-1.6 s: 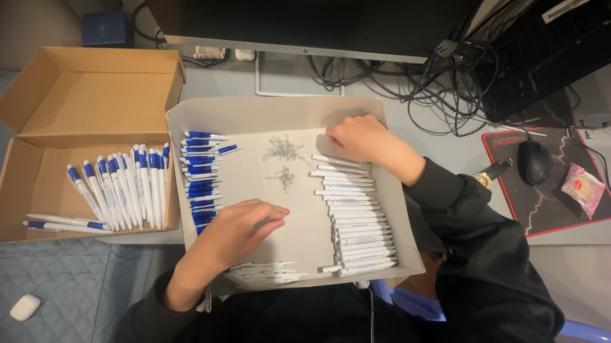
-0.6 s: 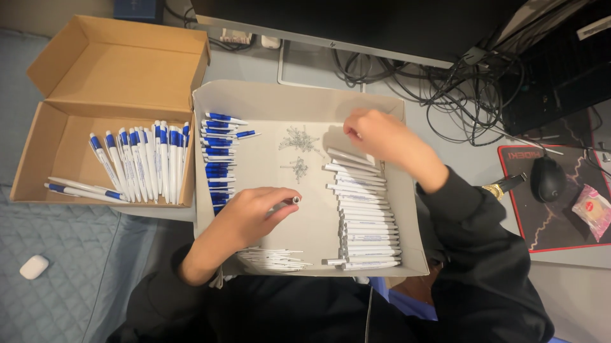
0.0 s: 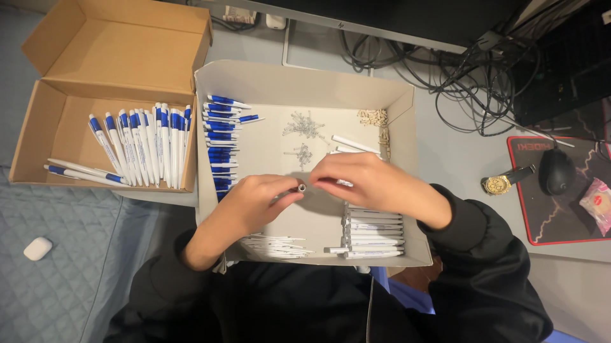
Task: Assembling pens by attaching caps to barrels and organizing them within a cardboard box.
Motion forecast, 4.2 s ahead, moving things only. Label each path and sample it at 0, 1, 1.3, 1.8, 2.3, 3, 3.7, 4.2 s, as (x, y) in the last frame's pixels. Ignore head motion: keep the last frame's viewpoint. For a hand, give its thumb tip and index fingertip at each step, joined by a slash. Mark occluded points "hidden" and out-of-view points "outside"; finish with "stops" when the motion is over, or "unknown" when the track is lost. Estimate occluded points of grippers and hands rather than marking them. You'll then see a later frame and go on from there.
white pen barrel: (300, 189) hidden hidden hidden hidden (318, 161) (322, 172) (320, 183)
blue and white pen cap: (249, 118) (249, 118) (249, 118) (256, 118) (259, 124) (278, 134) (309, 168) hidden
left hand: (297, 196)/(300, 192) (297, 197)/(300, 194) (295, 199)/(298, 189) (251, 122)/(252, 114) (251, 119)/(251, 117) (253, 134)/(286, 131) (277, 166)/(303, 163) (301, 184)/(312, 180)
right hand: (320, 184)/(311, 188) (312, 190)/(305, 193) (309, 194)/(302, 195) (305, 204)/(291, 194) (302, 211)/(289, 213) (316, 173)/(302, 147) (322, 177)/(318, 151) (328, 177)/(317, 155)

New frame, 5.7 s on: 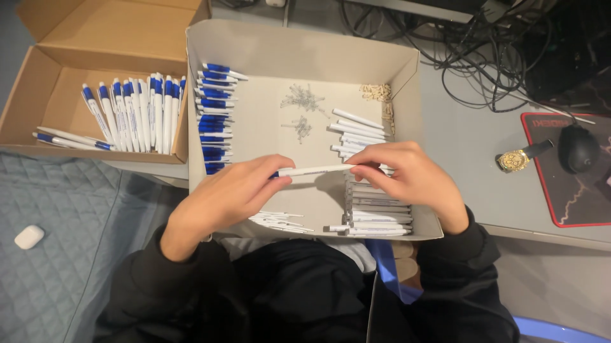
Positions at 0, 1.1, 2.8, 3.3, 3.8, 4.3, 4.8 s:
left hand: (284, 176)/(291, 170) (291, 180)/(298, 174) (291, 186)/(290, 173) (290, 183)/(290, 172) (290, 179)/(287, 176) (289, 176)/(288, 180) (293, 182)/(292, 182)

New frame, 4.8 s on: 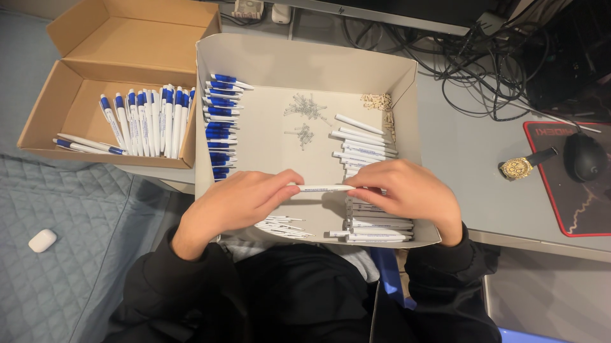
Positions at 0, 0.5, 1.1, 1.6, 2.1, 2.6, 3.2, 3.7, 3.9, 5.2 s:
left hand: (294, 191)/(294, 191) (295, 199)/(296, 186) (296, 196)/(297, 190) (292, 192)/(294, 194) (294, 192)/(292, 196) (296, 198)/(304, 185) (290, 191)/(301, 174) (295, 194)/(306, 181) stops
right hand: (350, 190)/(347, 196) (352, 191)/(352, 201) (354, 191)/(353, 201) (353, 190)/(359, 204) (351, 193)/(348, 196) (356, 190)/(357, 202) (360, 179)/(367, 200) (355, 183)/(359, 195) (354, 183)/(365, 198) (353, 186)/(371, 205)

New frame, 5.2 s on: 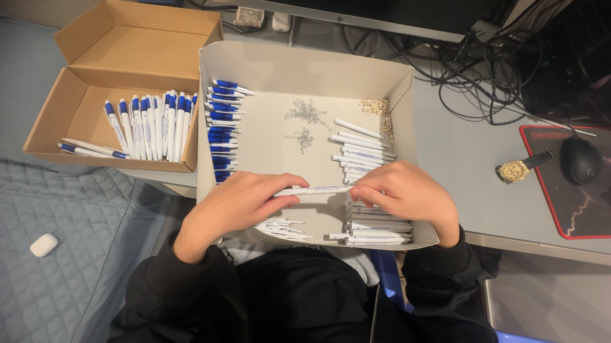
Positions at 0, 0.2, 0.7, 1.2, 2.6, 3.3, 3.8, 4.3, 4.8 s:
left hand: (295, 201)/(306, 186) (293, 199)/(304, 183) (290, 192)/(300, 186) (292, 199)/(300, 185) (291, 199)/(295, 186) (290, 190)/(292, 193) (295, 197)/(308, 183) (293, 192)/(302, 181) (290, 190)/(299, 182)
right hand: (352, 188)/(370, 207) (353, 186)/(366, 208) (355, 188)/(352, 193) (353, 186)/(371, 204) (351, 190)/(375, 210) (351, 190)/(352, 197) (357, 184)/(366, 200) (354, 191)/(368, 204) (350, 191)/(362, 206)

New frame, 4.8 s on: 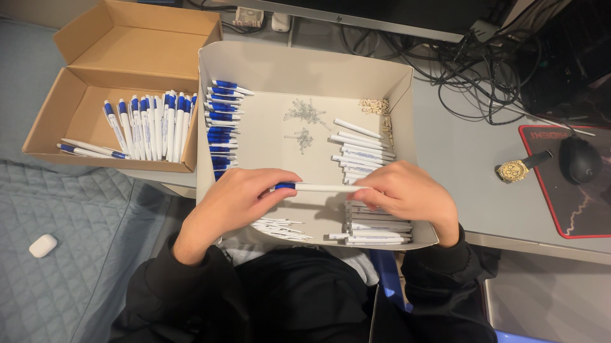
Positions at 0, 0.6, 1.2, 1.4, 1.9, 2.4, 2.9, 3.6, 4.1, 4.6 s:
white pen barrel: (329, 188) (331, 191) (330, 188) (329, 190) (328, 193) (255, 142) (145, 121) (139, 128) stops
blue and white pen cap: (284, 187) (285, 191) (287, 188) (289, 191) (284, 187) (196, 139) (141, 86) (134, 101) stops
left hand: (291, 190)/(299, 181) (294, 196)/(302, 188) (291, 197)/(301, 190) (293, 194)/(303, 186) (292, 192)/(300, 186) (217, 140)/(211, 132) (152, 88)/(132, 82) (150, 240)/(149, 248) (261, 212)/(262, 217) (255, 209)/(260, 209)
right hand: (351, 191)/(363, 206) (352, 195)/(378, 207) (353, 190)/(355, 193) (355, 186)/(357, 198) (350, 201)/(358, 204) (353, 201)/(349, 195) (354, 197)/(350, 198) stops

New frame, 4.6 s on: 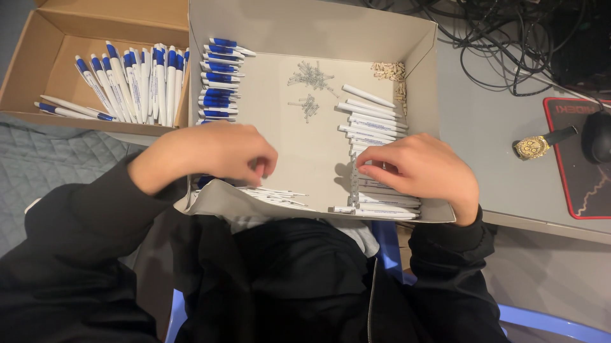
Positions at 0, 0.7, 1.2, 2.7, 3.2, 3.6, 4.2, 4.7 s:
thin white ink refill: hidden hidden (295, 152) (363, 131) (350, 134) (356, 129) (351, 130) (351, 132)
small metal spring: hidden hidden hidden hidden hidden (321, 77) (331, 104) (331, 107)
left hand: (256, 178)/(260, 178) (252, 188)/(251, 188) (279, 160)/(273, 163) (283, 88)/(285, 93) (279, 89)/(279, 98) (306, 74)/(299, 78) (315, 88)/(304, 93) (298, 87)/(302, 96)
right hand: (368, 167)/(363, 169) (368, 166)/(363, 167) (367, 166)/(363, 167) (375, 154)/(377, 163) stops

